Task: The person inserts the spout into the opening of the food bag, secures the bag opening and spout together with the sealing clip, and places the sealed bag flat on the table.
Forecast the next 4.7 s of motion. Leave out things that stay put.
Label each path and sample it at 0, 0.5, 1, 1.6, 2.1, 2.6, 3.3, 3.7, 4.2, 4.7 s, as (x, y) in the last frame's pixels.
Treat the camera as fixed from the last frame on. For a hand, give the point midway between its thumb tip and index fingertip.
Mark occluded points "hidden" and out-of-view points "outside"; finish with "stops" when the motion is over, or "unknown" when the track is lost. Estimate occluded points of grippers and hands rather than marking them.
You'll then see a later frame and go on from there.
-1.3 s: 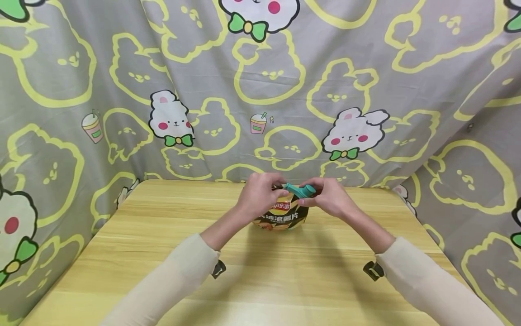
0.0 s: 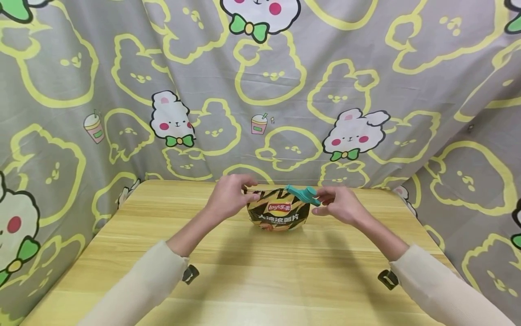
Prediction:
teal sealing clip with spout: (304, 195) (304, 195) (304, 195) (303, 194) (304, 193) (303, 188) (300, 176) (299, 175) (299, 179) (297, 189)
left hand: (259, 193) (247, 202) (248, 213) (256, 217) (256, 215) (255, 214) (255, 213) (254, 211) (255, 212) (256, 217)
right hand: (314, 204) (319, 210) (312, 217) (305, 219) (305, 219) (306, 216) (308, 214) (307, 214) (308, 216) (307, 221)

